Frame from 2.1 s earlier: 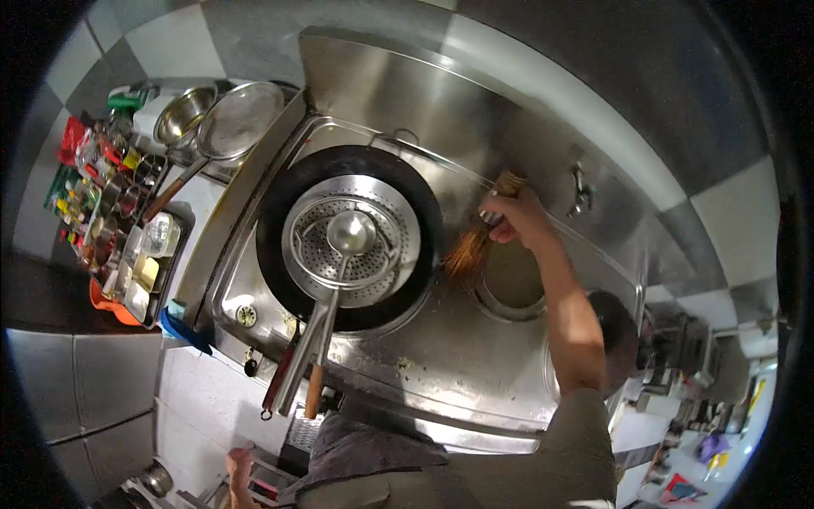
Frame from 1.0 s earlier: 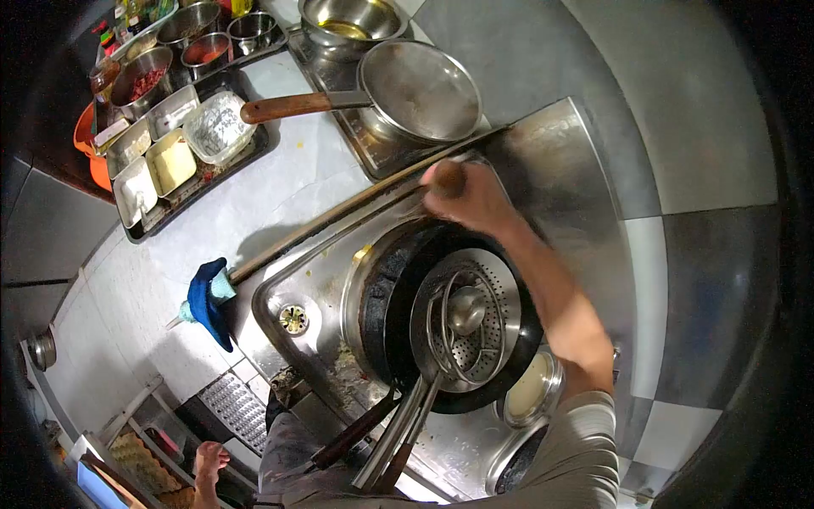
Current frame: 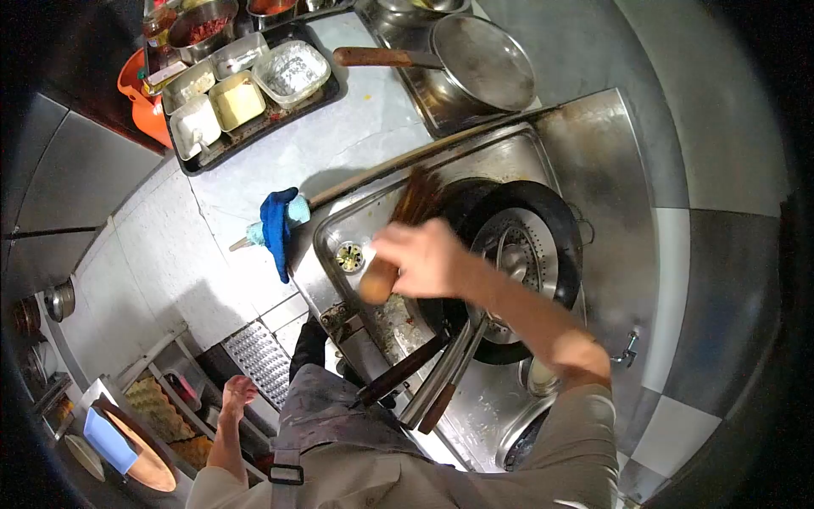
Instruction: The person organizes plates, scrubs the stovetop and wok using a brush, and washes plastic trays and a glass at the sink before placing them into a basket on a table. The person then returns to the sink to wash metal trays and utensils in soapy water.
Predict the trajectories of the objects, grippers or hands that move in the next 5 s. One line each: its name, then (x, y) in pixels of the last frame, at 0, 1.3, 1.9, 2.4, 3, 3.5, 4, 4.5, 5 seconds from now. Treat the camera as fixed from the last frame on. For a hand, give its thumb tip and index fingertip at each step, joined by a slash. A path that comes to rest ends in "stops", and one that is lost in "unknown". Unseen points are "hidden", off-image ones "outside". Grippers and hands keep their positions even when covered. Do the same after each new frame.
bamboo wok brush: (402, 229) (508, 453) (508, 424) (514, 422) (510, 444) (510, 457) (508, 468) (508, 471) (497, 470)
round steel pot with wide rim: (539, 377) (539, 377) (555, 353) (576, 364) (574, 362) (576, 355) (578, 363) (580, 366) (580, 359)
left hand: (248, 377)/(249, 381) (498, 477)/(491, 469) (499, 457)/(494, 450) (505, 451)/(502, 447) (498, 469)/(494, 465) (493, 481)/(491, 475) (491, 490)/(482, 482) (491, 491)/(481, 486) (482, 489)/(477, 485)
right hand: (388, 276)/(383, 253) (531, 403)/(527, 399) (548, 385)/(541, 380) (591, 385)/(584, 381) (595, 383)/(587, 381) (585, 384)/(581, 383) (583, 390)/(580, 390) (579, 391)/(578, 392) (571, 389)/(570, 387)

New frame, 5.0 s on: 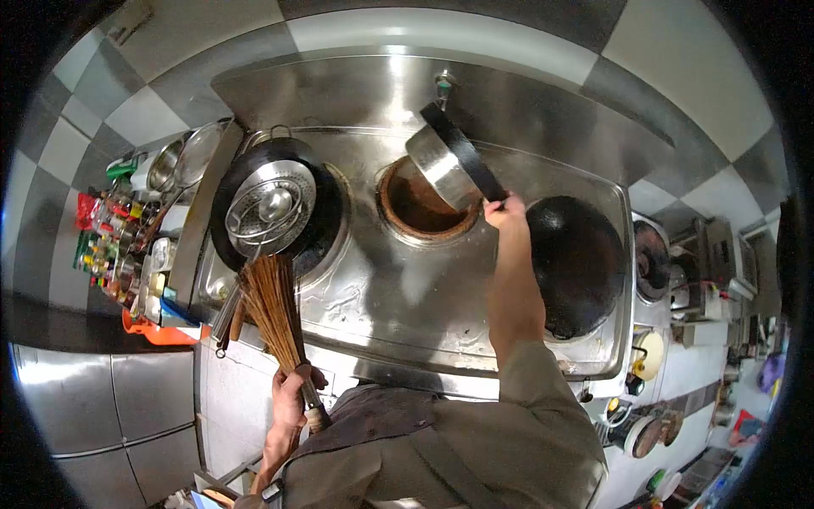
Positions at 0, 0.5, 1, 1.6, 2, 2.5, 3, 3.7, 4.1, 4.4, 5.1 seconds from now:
bamboo wok brush: (282, 335) (281, 335) (278, 348) (282, 383) (269, 390) (273, 384) (281, 386) (274, 381) (274, 375) (279, 371) (281, 376)
round steel pot with wide rim: (454, 159) (443, 186) (443, 242) (393, 259) (416, 281) (397, 292) (405, 306) (390, 306) (393, 298) (398, 300) (404, 299)
left hand: (302, 369)/(311, 370) (301, 365)/(308, 365) (294, 374)/(301, 372) (302, 406)/(308, 403) (290, 415)/(297, 410) (291, 413)/(295, 410) (300, 418)/(299, 413) (291, 411)/(293, 405) (290, 409)/(291, 400) stops
right hand: (505, 187)/(494, 187) (496, 212)/(497, 220) (490, 251)/(496, 235) (421, 269)/(430, 230) (466, 302)/(470, 283) (446, 321)/(448, 310) (452, 334)/(452, 325) (439, 336)/(443, 326) (436, 339)/(441, 323) (442, 335)/(453, 318) (405, 321)/(419, 292)

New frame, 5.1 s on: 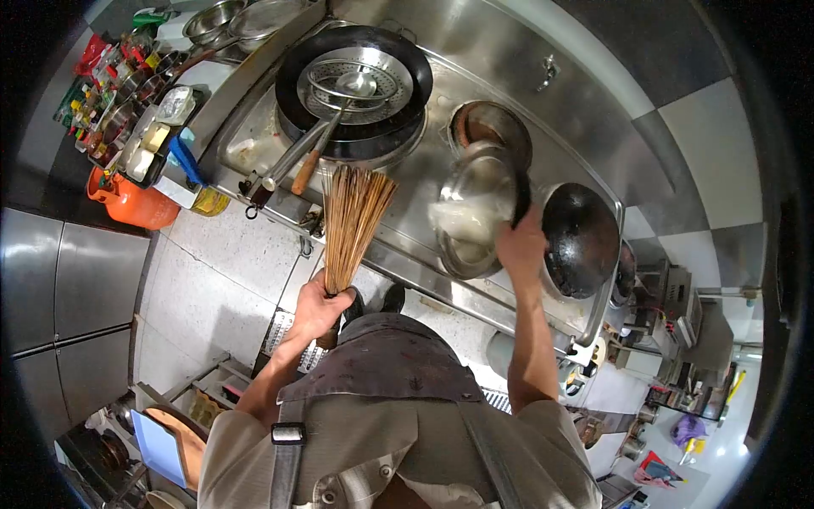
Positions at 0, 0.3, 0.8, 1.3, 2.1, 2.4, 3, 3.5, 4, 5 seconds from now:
bamboo wok brush: (343, 252) (335, 263) (352, 264) (421, 265) (620, 336) (631, 342) (617, 337) (575, 322) (541, 285) (480, 212)
round steel pot with wide rim: (481, 210) (462, 162) (497, 157) (497, 134) stops
left hand: (350, 292)/(345, 283) (339, 300)/(335, 290) (359, 299)/(353, 291) (436, 301)/(428, 294) (597, 335)/(591, 348) (542, 341)/(534, 331) (441, 376)/(434, 377) (438, 404)/(434, 404) (416, 408)/(417, 410) (353, 407)/(355, 409)
right hand: (509, 221)/(537, 198) (453, 202)/(475, 165) (533, 180)/(549, 162) (493, 226)/(490, 215) (613, 348)/(627, 342) (624, 348)/(636, 343) (614, 344)/(617, 330) (571, 332)/(571, 320) (540, 294)/(537, 283) (467, 231)/(462, 218)

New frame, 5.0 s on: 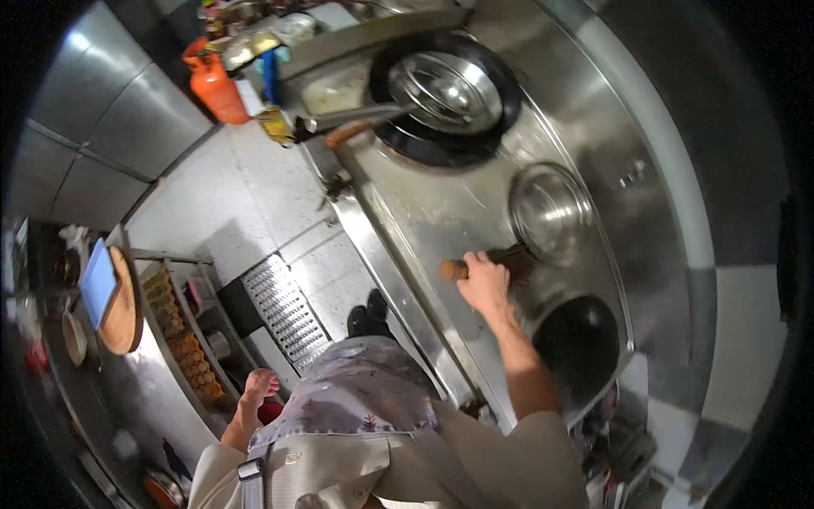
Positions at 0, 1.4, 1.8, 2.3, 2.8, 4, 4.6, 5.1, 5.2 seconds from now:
bamboo wok brush: (490, 266) (299, 58) (303, 55) (321, 62) (305, 63) (305, 56) (318, 42) (320, 52) (312, 55)
left hand: (272, 369)/(273, 372) (211, 247)/(214, 253) (211, 277)/(214, 280) (195, 234)/(199, 240) (200, 244)/(205, 249) (198, 245)/(203, 251) (200, 232)/(203, 237) (199, 227)/(203, 233) (197, 225)/(202, 231)
right hand: (467, 277)/(469, 262) (298, 59)/(302, 52) (306, 54)/(308, 48) (323, 62)/(324, 56) (305, 64)/(306, 56) (309, 60)/(308, 51) (318, 42)/(324, 39) (319, 50)/(323, 46) (312, 54)/(316, 49)

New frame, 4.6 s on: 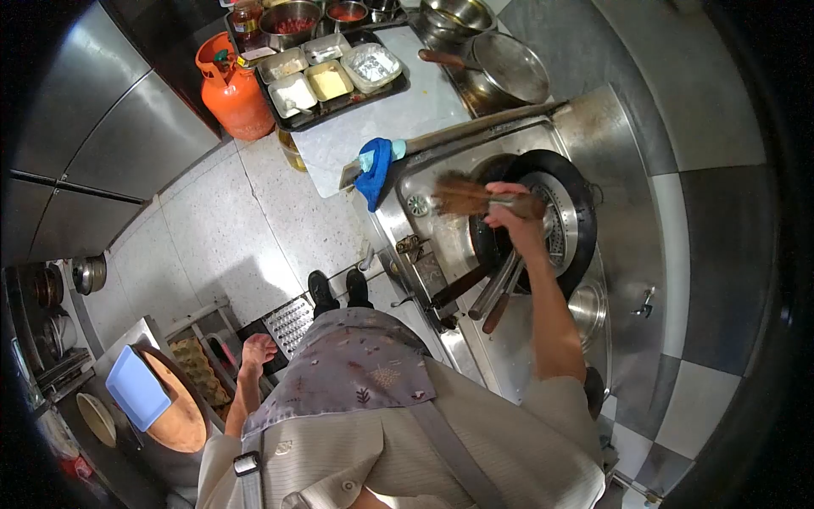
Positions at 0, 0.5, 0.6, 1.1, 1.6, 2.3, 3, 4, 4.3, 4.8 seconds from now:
bamboo wok brush: (487, 200) (491, 222) (479, 220) (445, 207) (467, 198) (469, 201) (488, 193) (489, 207) (522, 228) (570, 404)
left hand: (267, 335)/(270, 337) (265, 329)/(268, 331) (264, 327)/(267, 330) (260, 336)/(264, 338) (265, 329)/(268, 331) (270, 334)/(274, 337) (267, 329)/(271, 331) (264, 324)/(267, 326) (264, 330)/(266, 332) (270, 293)/(271, 293)
right hand: (493, 208)/(490, 193) (495, 224)/(492, 209) (484, 223)/(481, 208) (450, 215)/(446, 198) (471, 212)/(468, 197) (469, 216)/(471, 197) (486, 201)/(487, 188) (492, 214)/(493, 195) (534, 243)/(538, 224) (575, 411)/(580, 406)

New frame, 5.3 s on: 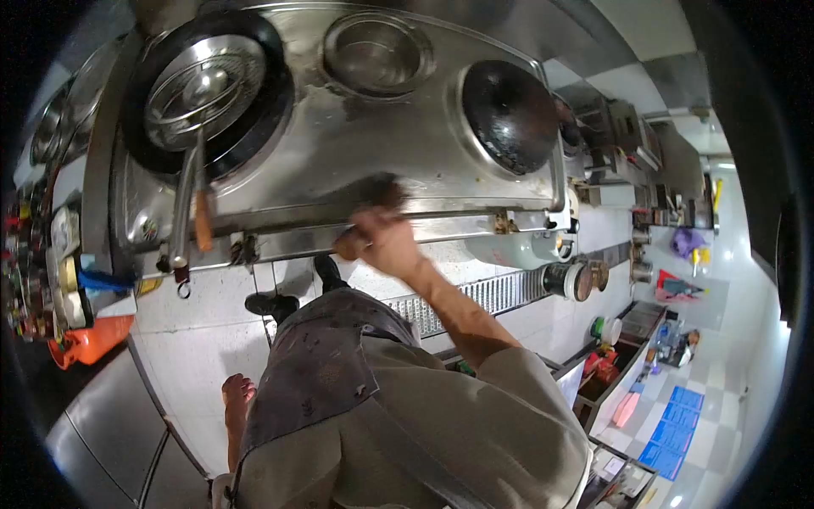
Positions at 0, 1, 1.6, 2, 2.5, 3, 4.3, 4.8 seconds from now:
bamboo wok brush: (370, 219) (435, 142) (434, 189) (374, 187) (379, 176) (456, 187) (284, 183) (79, 250)
left hand: (238, 371)/(241, 371) (260, 364)/(263, 364) (262, 357)/(264, 355) (258, 373)/(262, 371) (272, 384)/(276, 383) (235, 344)/(237, 343) (283, 391)/(286, 391) (214, 386)/(219, 380)
right hand: (358, 238)/(356, 220) (424, 164)/(423, 146) (413, 210)/(419, 194) (367, 207)/(363, 185) (363, 198)/(365, 180) (422, 205)/(435, 186) (292, 207)/(272, 178) (96, 252)/(72, 253)

